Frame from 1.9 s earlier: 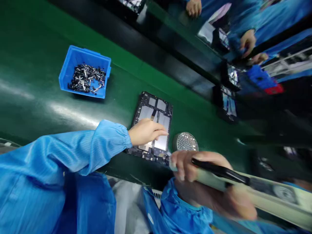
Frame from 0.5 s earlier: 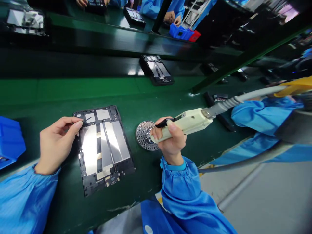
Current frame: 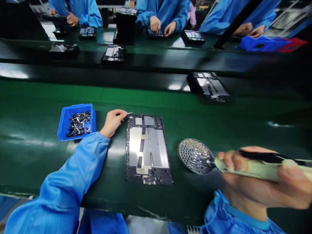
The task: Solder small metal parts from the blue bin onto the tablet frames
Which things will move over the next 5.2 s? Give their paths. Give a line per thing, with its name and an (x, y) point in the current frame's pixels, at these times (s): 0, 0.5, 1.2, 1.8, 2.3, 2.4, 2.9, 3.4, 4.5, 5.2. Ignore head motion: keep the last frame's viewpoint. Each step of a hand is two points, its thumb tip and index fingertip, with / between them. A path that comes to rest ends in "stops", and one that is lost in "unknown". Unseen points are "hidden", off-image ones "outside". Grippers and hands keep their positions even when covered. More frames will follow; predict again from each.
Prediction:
black tablet frame with silver panels: (147, 148) (147, 148) (147, 148) (147, 148) (147, 148) (147, 150) (120, 84) (103, 83) stops
left hand: (127, 114)/(127, 116) (128, 115)/(130, 117) (130, 116)/(131, 117) (129, 116)/(131, 117) (138, 138)/(139, 132) (155, 170)/(153, 153) (125, 99)/(127, 91) (137, 104)/(135, 101) unknown
right hand: (281, 163)/(243, 150) (244, 147)/(214, 140) (122, 85)/(124, 93) (122, 88)/(124, 97) (233, 138)/(197, 129) (252, 152)/(213, 140) (273, 140)/(240, 137) (239, 136)/(223, 143) (247, 145)/(230, 141) (270, 206)/(218, 175)

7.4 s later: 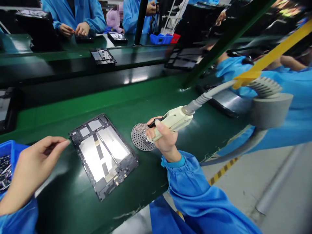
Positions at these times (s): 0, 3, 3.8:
left hand: (65, 145)/(62, 145) (74, 136)/(76, 137) (80, 136)/(82, 135)
right hand: (156, 122)/(150, 124) (152, 121)/(145, 126) (35, 117)/(49, 122)

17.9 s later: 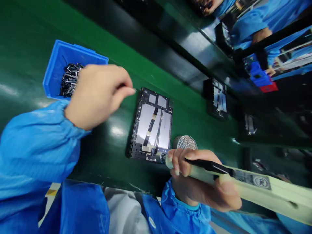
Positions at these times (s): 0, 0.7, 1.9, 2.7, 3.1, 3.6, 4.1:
left hand: (136, 90)/(126, 90) (160, 144)/(160, 141) (152, 91)/(148, 90) (139, 84)/(138, 85) (138, 86)/(139, 87) stops
right hand: (223, 180)/(191, 158) outside/(264, 173) (264, 160)/(239, 152) (299, 179)/(244, 155) (293, 136)/(245, 125) (196, 25)/(175, 46) (176, 32)/(161, 52)

